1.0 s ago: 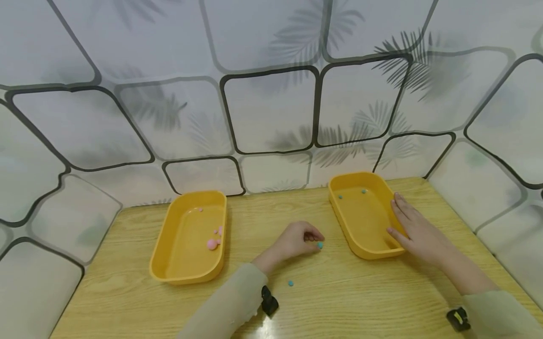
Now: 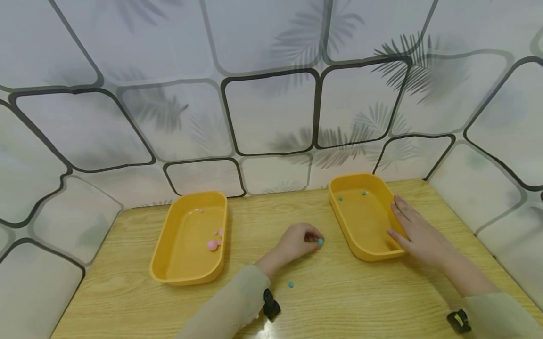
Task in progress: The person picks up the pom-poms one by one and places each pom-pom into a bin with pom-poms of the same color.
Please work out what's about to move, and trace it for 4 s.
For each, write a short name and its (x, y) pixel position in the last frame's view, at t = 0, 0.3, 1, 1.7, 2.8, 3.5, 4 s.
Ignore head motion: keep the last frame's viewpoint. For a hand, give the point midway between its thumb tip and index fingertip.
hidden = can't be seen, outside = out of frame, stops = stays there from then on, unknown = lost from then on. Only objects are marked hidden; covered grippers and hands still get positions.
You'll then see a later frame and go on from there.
blue pom-pom: (320, 242) (320, 238) (330, 217) (354, 212) (359, 203) (374, 199) (374, 199)
left hand: (322, 241) (321, 237) (332, 218) (356, 213) (360, 203) (357, 204) (348, 210)

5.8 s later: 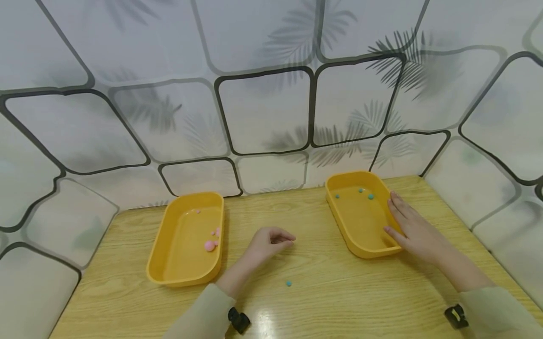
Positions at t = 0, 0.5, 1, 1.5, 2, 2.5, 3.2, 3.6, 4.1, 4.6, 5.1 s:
small blue pom-pom: (288, 283) (288, 283) (288, 283) (288, 283) (289, 283) (289, 284) (296, 275) (306, 260) (326, 242) (348, 221) (356, 209)
left hand: (294, 241) (292, 253) (288, 267) (290, 279) (291, 283) (291, 285) (295, 275) (306, 260) (327, 241) (348, 221) (356, 209)

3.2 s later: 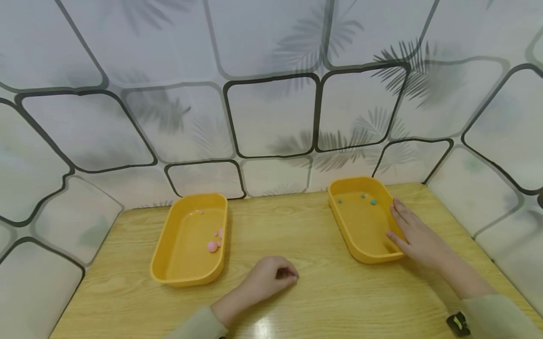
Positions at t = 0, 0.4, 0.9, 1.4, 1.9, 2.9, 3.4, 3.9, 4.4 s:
small blue pom-pom: (298, 278) (309, 263) (329, 245) (351, 225) (358, 213) (358, 207) hidden hidden hidden
left hand: (297, 278) (308, 263) (330, 245) (351, 225) (359, 213) (359, 207) (356, 204) (354, 207) (340, 208)

